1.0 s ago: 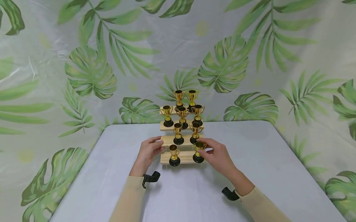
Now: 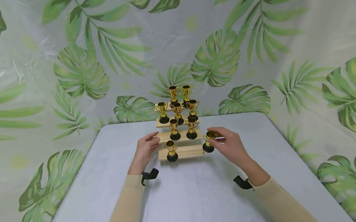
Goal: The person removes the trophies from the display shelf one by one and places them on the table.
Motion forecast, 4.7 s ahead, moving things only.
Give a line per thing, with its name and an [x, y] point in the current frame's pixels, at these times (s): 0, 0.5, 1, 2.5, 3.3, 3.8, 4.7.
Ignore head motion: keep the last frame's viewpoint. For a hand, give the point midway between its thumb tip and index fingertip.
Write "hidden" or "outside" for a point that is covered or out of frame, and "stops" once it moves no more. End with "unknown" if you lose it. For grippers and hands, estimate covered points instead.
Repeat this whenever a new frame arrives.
small gold trophy with black base: [210, 141] [220, 144] [223, 147] [218, 151] [215, 153] stops
right hand: [210, 135] [221, 138] [224, 141] [219, 143] [213, 138] [198, 141] [176, 146]

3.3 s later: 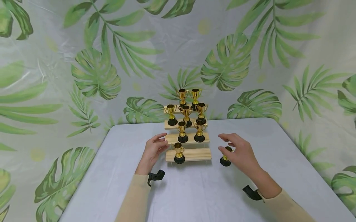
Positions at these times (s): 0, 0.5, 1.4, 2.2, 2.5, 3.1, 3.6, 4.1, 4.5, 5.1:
small gold trophy with black base: [179, 153] [179, 153] [179, 153] [179, 153] [180, 154] [188, 145] [194, 141] [204, 135] [211, 132] [220, 129]
right hand: [221, 142] [206, 144] [184, 148] [179, 146] [180, 146] [188, 139] [194, 135] [205, 129] [213, 126] [223, 122]

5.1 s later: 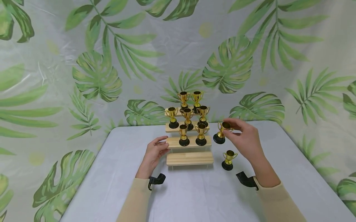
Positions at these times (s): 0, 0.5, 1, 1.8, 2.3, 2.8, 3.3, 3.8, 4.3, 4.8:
small gold trophy with black base: [222, 133] [227, 132] [225, 137] [226, 144] [225, 145] [223, 149] stops
right hand: [225, 125] [230, 125] [229, 130] [228, 138] [228, 141] [229, 138] [226, 134] [218, 133] [212, 130] [206, 128]

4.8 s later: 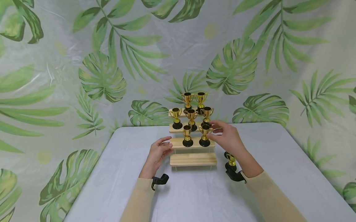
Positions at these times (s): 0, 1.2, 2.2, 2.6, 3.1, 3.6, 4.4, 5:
small gold trophy with black base: [205, 136] [204, 136] [211, 134] [217, 133] [228, 130] [241, 128] [247, 135] [244, 142]
right hand: [210, 129] [204, 129] [212, 127] [219, 126] [230, 123] [243, 120] [248, 127] [245, 134]

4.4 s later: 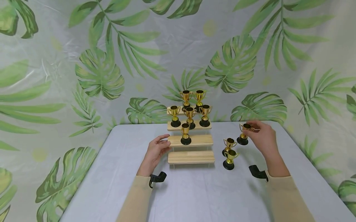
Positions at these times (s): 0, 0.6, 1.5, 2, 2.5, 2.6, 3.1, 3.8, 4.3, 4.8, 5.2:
small gold trophy with black base: [245, 134] [242, 140] [242, 145] stops
right hand: [246, 125] [243, 133] [243, 138] [246, 136] [248, 130] [248, 129] [238, 127] [218, 129] [208, 130] [201, 127] [196, 127]

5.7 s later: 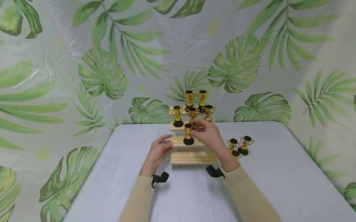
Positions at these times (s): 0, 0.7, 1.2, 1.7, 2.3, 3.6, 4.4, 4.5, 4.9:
small gold trophy with black base: [189, 134] [188, 135] [186, 135] [188, 135] [196, 135] [227, 133] [246, 135] [247, 136] [251, 140]
right hand: [193, 127] [189, 127] [187, 129] [190, 129] [197, 128] [229, 125] [247, 126] [249, 127] [253, 131]

